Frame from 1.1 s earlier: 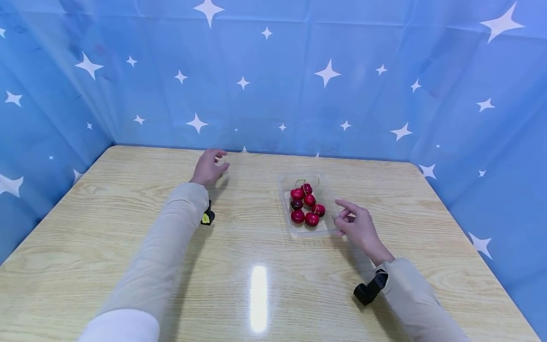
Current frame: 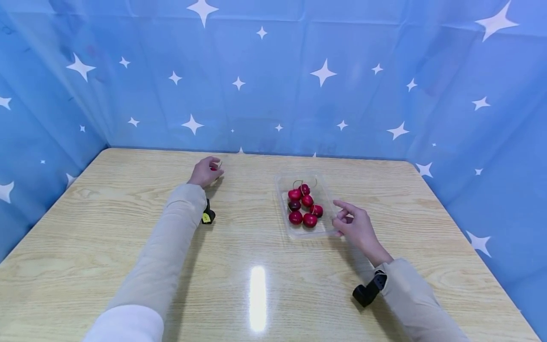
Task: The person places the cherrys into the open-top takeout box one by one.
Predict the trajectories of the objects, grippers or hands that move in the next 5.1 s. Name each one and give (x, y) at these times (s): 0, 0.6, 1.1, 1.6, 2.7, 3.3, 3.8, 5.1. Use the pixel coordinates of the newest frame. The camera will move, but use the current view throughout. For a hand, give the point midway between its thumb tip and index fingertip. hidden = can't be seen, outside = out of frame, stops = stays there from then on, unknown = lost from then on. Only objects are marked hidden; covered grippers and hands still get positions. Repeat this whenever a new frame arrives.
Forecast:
red cherry with stem: hidden hidden (212, 181) (211, 181) (219, 178) (249, 195) (274, 198) (308, 202)
left hand: (228, 165) (224, 169) (221, 170) (218, 169) (224, 167) (257, 181) (280, 186) (315, 192)

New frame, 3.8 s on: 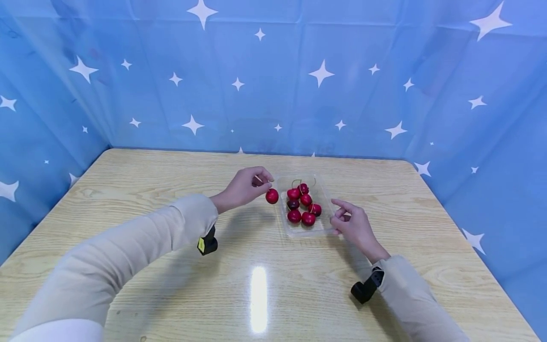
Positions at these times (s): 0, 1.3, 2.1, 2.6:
red cherry with stem: (272, 196) (305, 200) (305, 209) (306, 213)
left hand: (278, 184) (313, 190) (314, 199) (313, 199)

